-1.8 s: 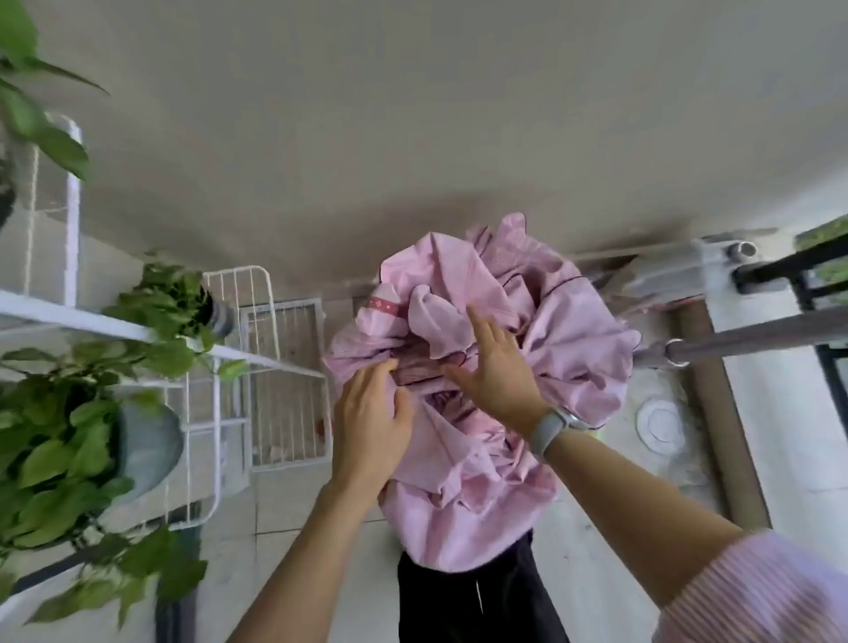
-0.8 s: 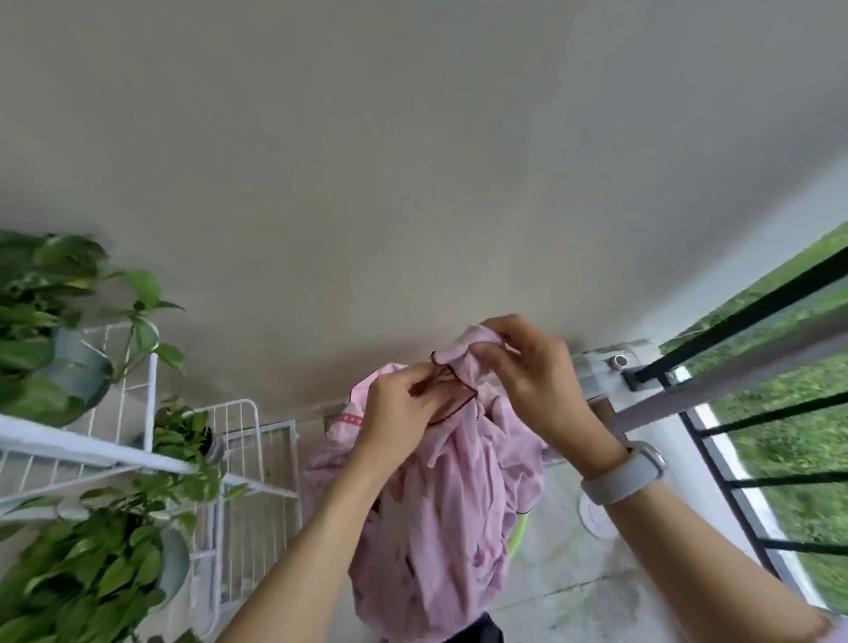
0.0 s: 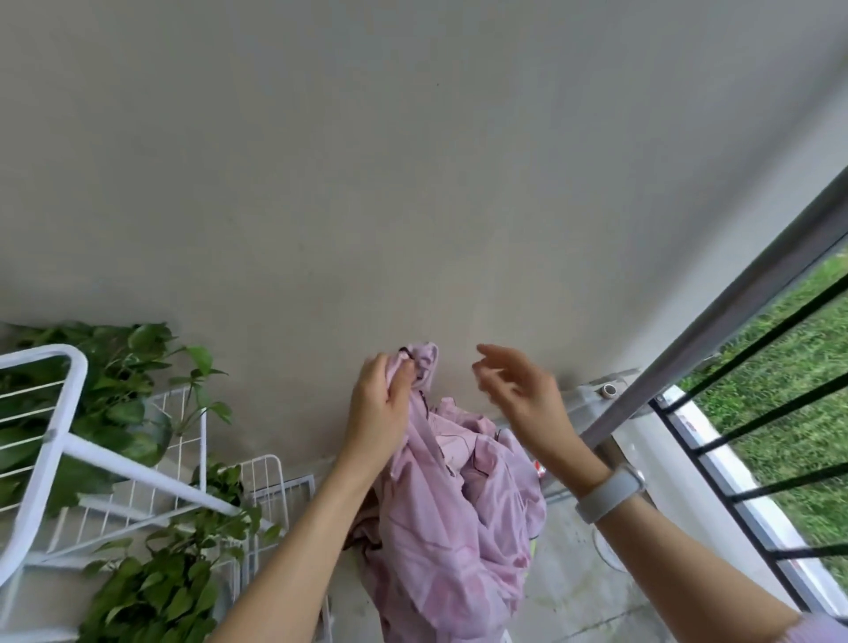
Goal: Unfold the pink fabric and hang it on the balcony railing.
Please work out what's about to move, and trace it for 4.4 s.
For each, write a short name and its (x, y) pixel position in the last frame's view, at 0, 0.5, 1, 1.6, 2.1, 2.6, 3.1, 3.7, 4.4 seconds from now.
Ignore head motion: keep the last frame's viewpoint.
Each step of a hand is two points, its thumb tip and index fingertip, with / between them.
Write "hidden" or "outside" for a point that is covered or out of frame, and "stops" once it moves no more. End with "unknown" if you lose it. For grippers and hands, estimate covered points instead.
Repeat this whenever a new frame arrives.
pink patterned sheet: (450, 510) (445, 513) (447, 492) (486, 195) (520, 200) (403, 337) (422, 378) (409, 348) outside
left hand: (406, 361)/(409, 372) (374, 299)/(363, 335) (416, 357)/(388, 372) outside outside outside (415, 99)/(380, 125) outside unknown
right hand: (474, 371)/(472, 346) (413, 408)/(414, 411) (427, 381)/(428, 343) outside outside (523, 113)/(586, 129) (491, 182)/(536, 44) (533, 216)/(559, 241) unknown

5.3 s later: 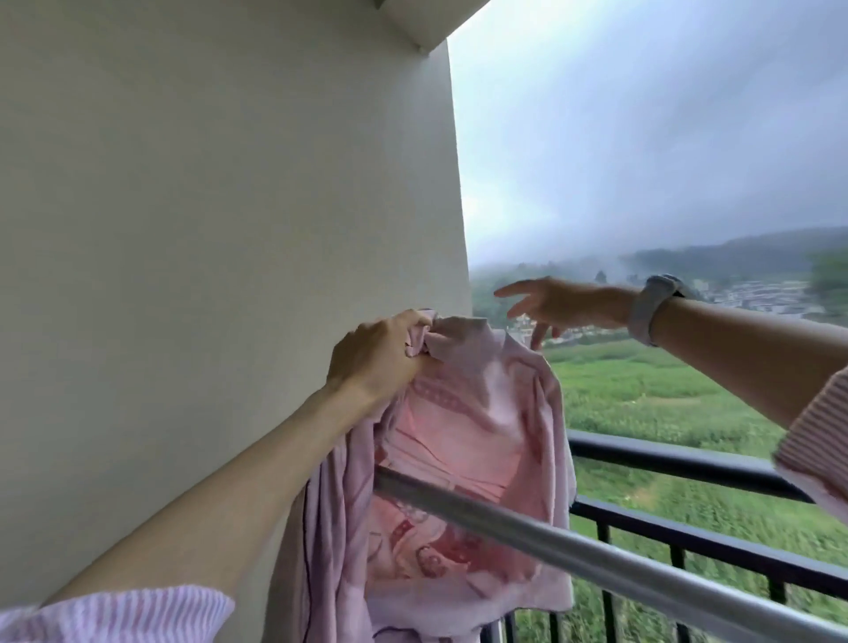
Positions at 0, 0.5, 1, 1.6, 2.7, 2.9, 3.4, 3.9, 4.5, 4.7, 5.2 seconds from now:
pink patterned sheet: (437, 464) outside outside outside hidden hidden hidden hidden outside outside outside
left hand: (438, 345)/(439, 312) (507, 524)/(445, 462) (480, 603)/(439, 542) outside unknown
right hand: (519, 317)/(491, 294) (528, 499)/(464, 424) (499, 433)/(494, 418) outside outside outside unknown

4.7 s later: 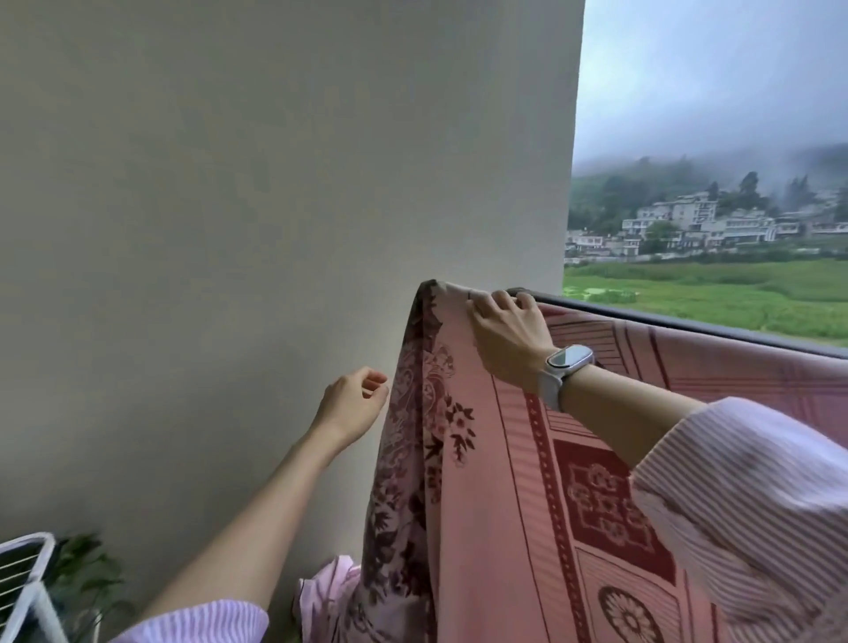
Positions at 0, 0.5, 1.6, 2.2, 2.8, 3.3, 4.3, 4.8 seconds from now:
pink patterned sheet: (543, 491) (503, 423) (695, 293) outside outside hidden hidden hidden
left hand: (386, 384)/(387, 380) (416, 340)/(410, 338) (749, 47)/(738, 74) outside unknown
right hand: (482, 333)/(470, 302) (465, 292)/(460, 284) outside unknown

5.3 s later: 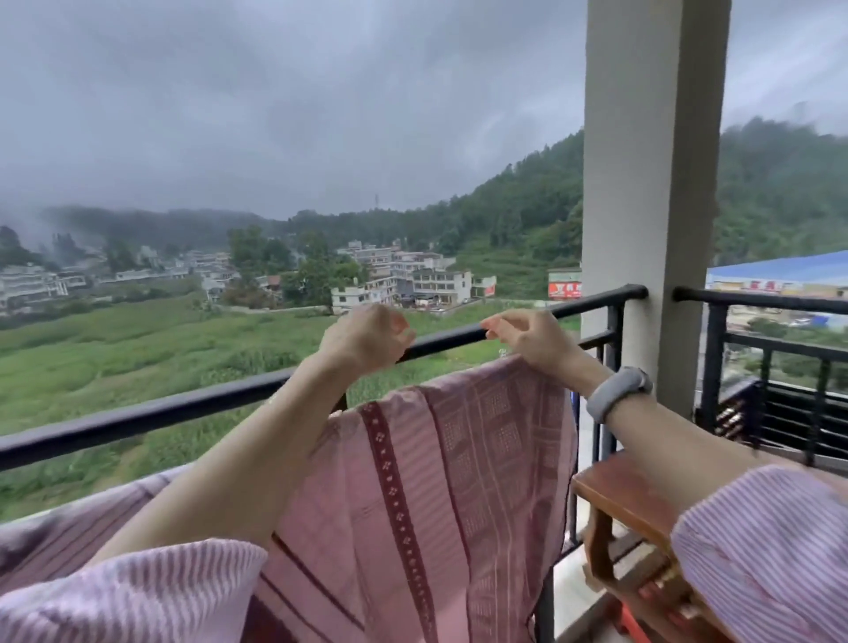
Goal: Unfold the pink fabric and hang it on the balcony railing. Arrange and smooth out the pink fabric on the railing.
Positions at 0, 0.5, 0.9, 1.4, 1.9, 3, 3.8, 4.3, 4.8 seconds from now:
pink patterned sheet: (378, 524) (361, 612) (447, 600) outside (434, 615) outside stops
left hand: (411, 332)/(408, 340) (472, 391)/(452, 379) (488, 355)/(485, 350) (532, 386)/(500, 356) (511, 390)/(487, 360) unknown
right hand: (487, 323)/(479, 324) (552, 421)/(556, 444) (637, 373)/(630, 383) (601, 505)/(634, 510) (558, 343)/(562, 362) outside unknown

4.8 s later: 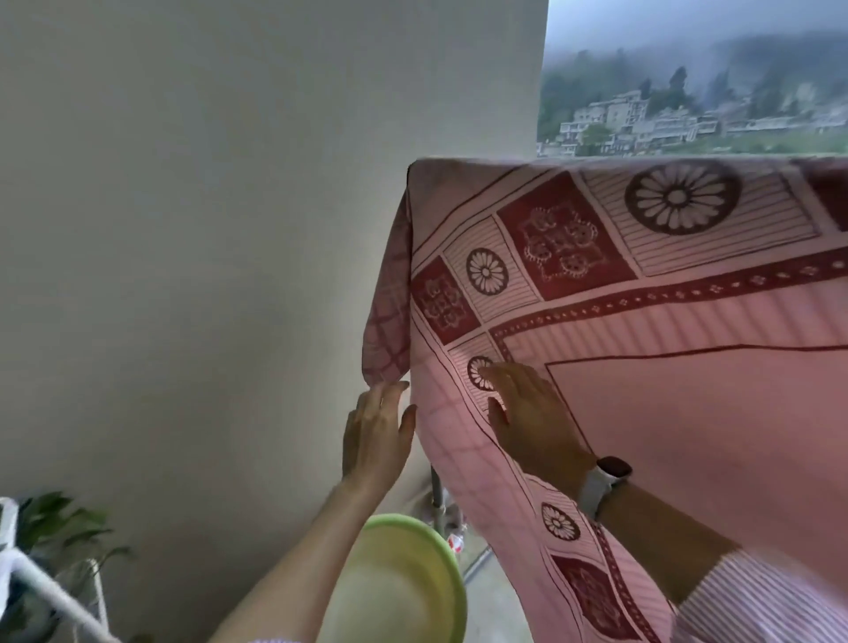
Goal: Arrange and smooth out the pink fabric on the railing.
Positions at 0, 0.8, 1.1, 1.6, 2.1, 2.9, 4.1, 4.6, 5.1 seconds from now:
pink patterned sheet: (636, 358) (543, 319) (460, 301) (546, 98) (528, 258) (504, 255) (531, 315) (516, 309) (471, 187)
left hand: (409, 411)/(403, 390) (392, 282)/(389, 288) (355, 158)/(356, 162) outside (457, 139)/(454, 135) (375, 107)/(383, 126) (424, 201)/(394, 187) (378, 216)/(357, 227) (378, 19)/(386, 31)
right hand: (494, 404)/(483, 373) (428, 314)/(427, 265) (406, 197)/(424, 184) outside (479, 132)/(485, 142) (439, 155)/(451, 149) (466, 185)/(474, 162) (425, 273)/(435, 211) (430, 45)/(455, 56)

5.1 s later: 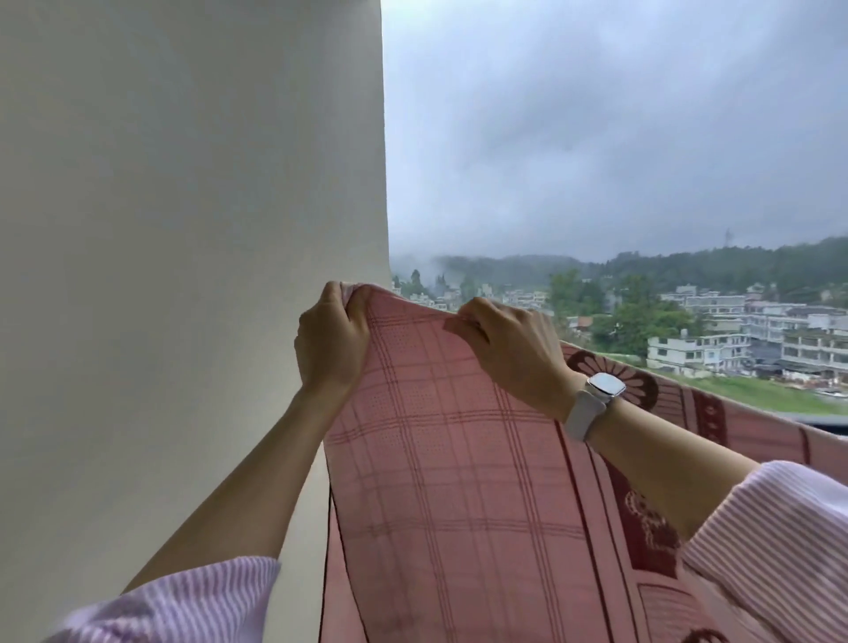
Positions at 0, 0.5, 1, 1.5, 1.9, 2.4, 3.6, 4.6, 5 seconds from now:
pink patterned sheet: (556, 497) (556, 498) outside outside (676, 639) (586, 495) outside outside outside
left hand: (356, 281)/(354, 290) (421, 364)/(401, 372) (464, 499)/(388, 467) (376, 550)/(378, 553) (375, 412)/(369, 410) (341, 339)/(333, 349) (323, 436)/(326, 455) (827, 458)/(790, 446) outside
right hand: (445, 320)/(463, 328) (487, 393)/(504, 395) (600, 486)/(591, 440) (582, 529)/(569, 477) (549, 453)/(547, 431) (536, 286)/(530, 292) (492, 428)/(497, 426) outside outside

